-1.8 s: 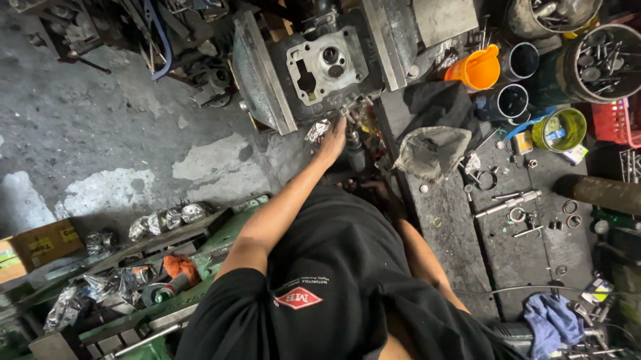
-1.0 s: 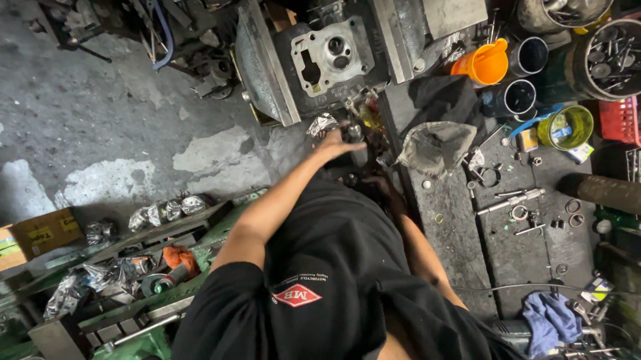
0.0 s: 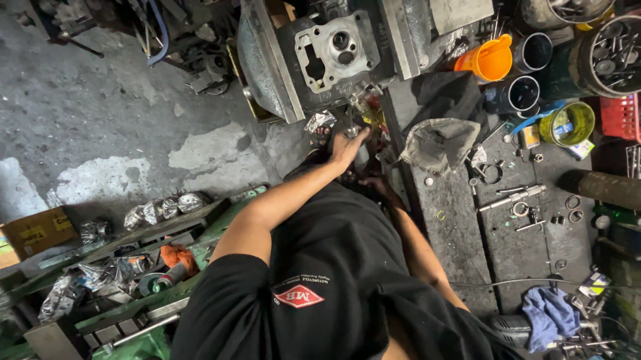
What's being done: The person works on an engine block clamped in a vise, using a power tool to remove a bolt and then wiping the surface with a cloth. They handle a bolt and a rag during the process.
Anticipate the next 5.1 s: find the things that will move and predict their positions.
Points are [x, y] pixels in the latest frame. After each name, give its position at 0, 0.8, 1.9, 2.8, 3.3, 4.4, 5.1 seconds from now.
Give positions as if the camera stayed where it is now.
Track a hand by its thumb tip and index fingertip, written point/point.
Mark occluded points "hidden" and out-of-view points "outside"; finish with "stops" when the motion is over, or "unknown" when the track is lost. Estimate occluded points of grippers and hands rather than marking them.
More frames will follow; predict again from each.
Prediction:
left hand: [367, 130]/[364, 133] [350, 105]/[349, 103] [351, 107]/[347, 101] [349, 107]/[348, 109] [348, 107]/[347, 104] [347, 105]/[348, 109] [349, 107]/[359, 106]

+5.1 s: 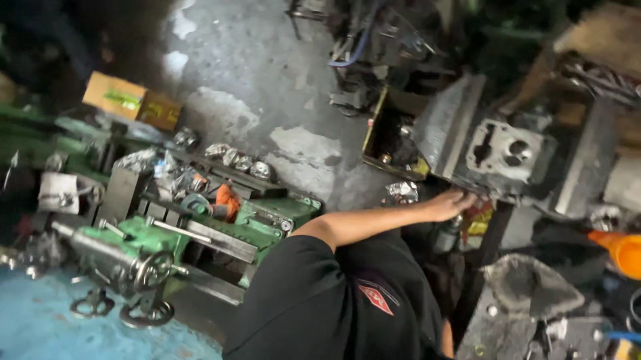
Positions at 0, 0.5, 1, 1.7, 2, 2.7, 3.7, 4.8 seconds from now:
left hand: [475, 197]/[480, 202] [473, 200]/[480, 194] [473, 199]/[480, 194] [479, 206]/[485, 200] [480, 213]/[486, 210] [468, 193]/[465, 196] [469, 196]/[469, 199] [467, 194]/[463, 200]
right hand: [423, 250]/[417, 250] [418, 248]/[414, 246] [420, 253]/[416, 250] [415, 250]/[412, 244] [416, 243]/[413, 236] [433, 255]/[433, 246] [429, 253]/[429, 249] [430, 256]/[435, 243]

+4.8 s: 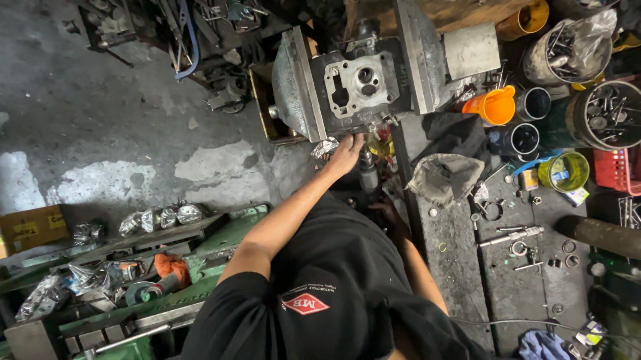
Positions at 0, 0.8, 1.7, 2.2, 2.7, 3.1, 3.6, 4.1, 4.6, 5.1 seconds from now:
left hand: [360, 135]/[362, 141] [359, 135]/[361, 142] [358, 136]/[359, 143] [357, 135]/[358, 140] [356, 135]/[359, 140] [357, 136]/[358, 140] [358, 135]/[358, 139] [357, 135]/[360, 145] [356, 134]/[355, 145] [368, 147]/[366, 139]

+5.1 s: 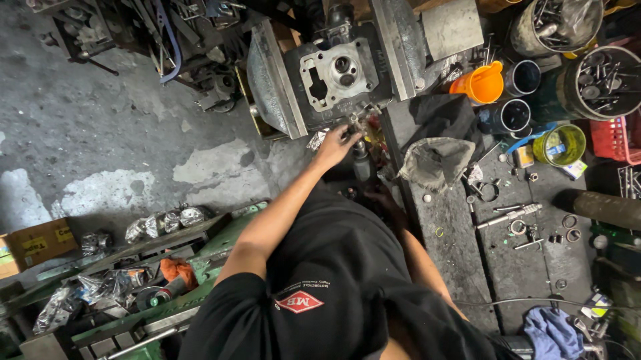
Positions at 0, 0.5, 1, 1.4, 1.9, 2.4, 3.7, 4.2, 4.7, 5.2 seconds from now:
left hand: [360, 136]/[358, 128] [351, 126]/[348, 129] [359, 133]/[358, 126] [362, 133]/[363, 127] [361, 133]/[360, 127] [358, 133]/[355, 125] [353, 133]/[354, 129] [354, 136]/[354, 130] [353, 136]/[355, 131] [360, 153]/[351, 128]
right hand: [362, 191]/[361, 180] [373, 177]/[364, 181] [376, 173]/[365, 185] [369, 185]/[367, 189] [366, 194]/[364, 182] stops

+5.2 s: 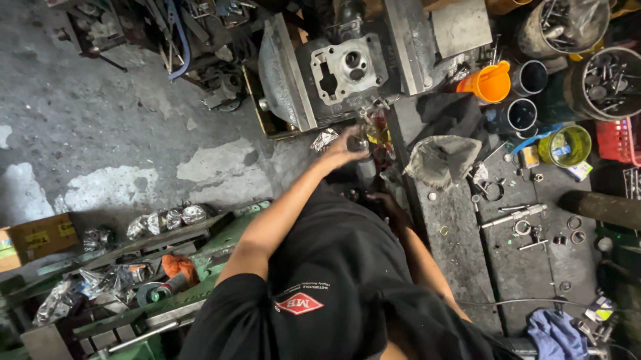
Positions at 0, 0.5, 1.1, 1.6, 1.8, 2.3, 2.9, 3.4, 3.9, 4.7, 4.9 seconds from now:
gray electric power drill: [366, 171] [362, 178] [396, 210] [473, 224] [506, 234] [532, 234] [523, 238] stops
left hand: [366, 154]/[357, 129] [365, 161]/[361, 151] [358, 119]/[351, 116] [347, 132]/[343, 130] [349, 132]/[347, 127] [341, 135]/[340, 131] [349, 123]/[350, 116] [349, 138]/[345, 135] [347, 144]/[349, 143] [349, 154]/[349, 148] [347, 150]/[348, 149]
right hand: [368, 194]/[362, 194] [354, 197]/[348, 198] [386, 244]/[395, 245] [438, 244]/[445, 247] [481, 246]/[481, 250] [547, 242]/[558, 235] [372, 125]/[364, 124] [358, 126]/[353, 121] [351, 139]/[343, 136] [348, 135]/[342, 131] [346, 134]/[340, 130]

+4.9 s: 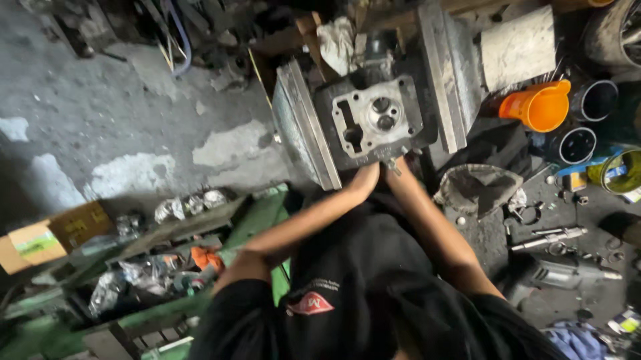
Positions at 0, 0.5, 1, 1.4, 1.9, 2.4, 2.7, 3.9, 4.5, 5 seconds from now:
left hand: [375, 151]/[375, 144] [371, 148]/[369, 139] [361, 138]/[370, 138] [369, 144]/[381, 141] [366, 138]/[375, 134] [370, 137]/[374, 133] [370, 137]/[375, 132] [372, 110]/[378, 107] [375, 116]/[374, 108] [376, 97]/[373, 90]
right hand: [376, 139]/[368, 131] [373, 141]/[367, 132] [367, 132]/[366, 119] [371, 129]/[374, 116] [371, 130]/[374, 115] unknown

